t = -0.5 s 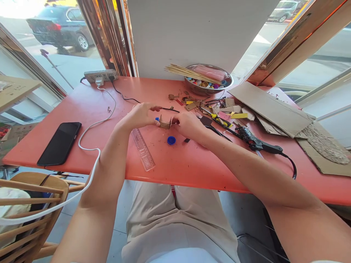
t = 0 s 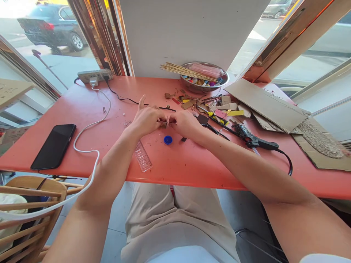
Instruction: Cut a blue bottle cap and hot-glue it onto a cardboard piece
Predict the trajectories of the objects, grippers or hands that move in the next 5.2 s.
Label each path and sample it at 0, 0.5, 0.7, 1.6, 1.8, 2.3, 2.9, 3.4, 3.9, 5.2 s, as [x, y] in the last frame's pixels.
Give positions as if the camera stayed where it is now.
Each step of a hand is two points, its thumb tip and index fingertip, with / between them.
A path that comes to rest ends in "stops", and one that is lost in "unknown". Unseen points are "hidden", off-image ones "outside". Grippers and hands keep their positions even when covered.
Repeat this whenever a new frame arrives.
blue bottle cap: [168, 140] [168, 140] [168, 140] [182, 117] [180, 116] [181, 116] [183, 117] [184, 116] [182, 117] [181, 115]
left hand: [159, 122]/[164, 128] [160, 122]/[163, 130] [160, 122]/[163, 130] [167, 122]/[172, 129] [167, 120]/[170, 128] [167, 118]/[170, 125] [168, 119]/[169, 127] [165, 119]/[165, 125] [165, 118]/[165, 123] [166, 115]/[163, 122]
right hand: [172, 124]/[165, 128] [171, 123]/[166, 127] [171, 123]/[166, 126] [177, 123]/[172, 115] [176, 123]/[170, 114] [176, 121]/[170, 116] [174, 125]/[175, 117] [172, 122]/[168, 115] [174, 122]/[165, 116] [168, 121]/[165, 105]

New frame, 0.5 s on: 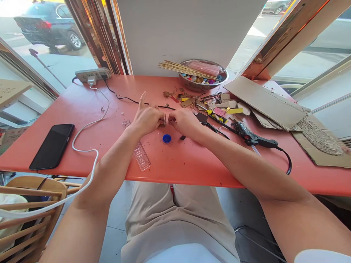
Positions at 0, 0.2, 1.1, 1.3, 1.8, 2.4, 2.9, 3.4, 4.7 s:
blue bottle cap: [167, 138] [167, 138] [180, 115] [178, 115] [179, 114] [181, 116] [181, 115] [180, 115] [179, 113]
left hand: [159, 121]/[161, 128] [159, 121]/[162, 129] [166, 121]/[170, 128] [166, 119]/[169, 127] [166, 117]/[168, 124] [166, 118]/[168, 126] [164, 117]/[164, 124] [164, 116]/[163, 121] [164, 114]/[162, 121]
right hand: [170, 122]/[165, 126] [170, 122]/[165, 125] [176, 122]/[170, 114] [175, 122]/[168, 113] [174, 119]/[169, 115] [173, 124]/[173, 115] [171, 121]/[166, 114] [172, 120]/[164, 115] [166, 120]/[163, 104]

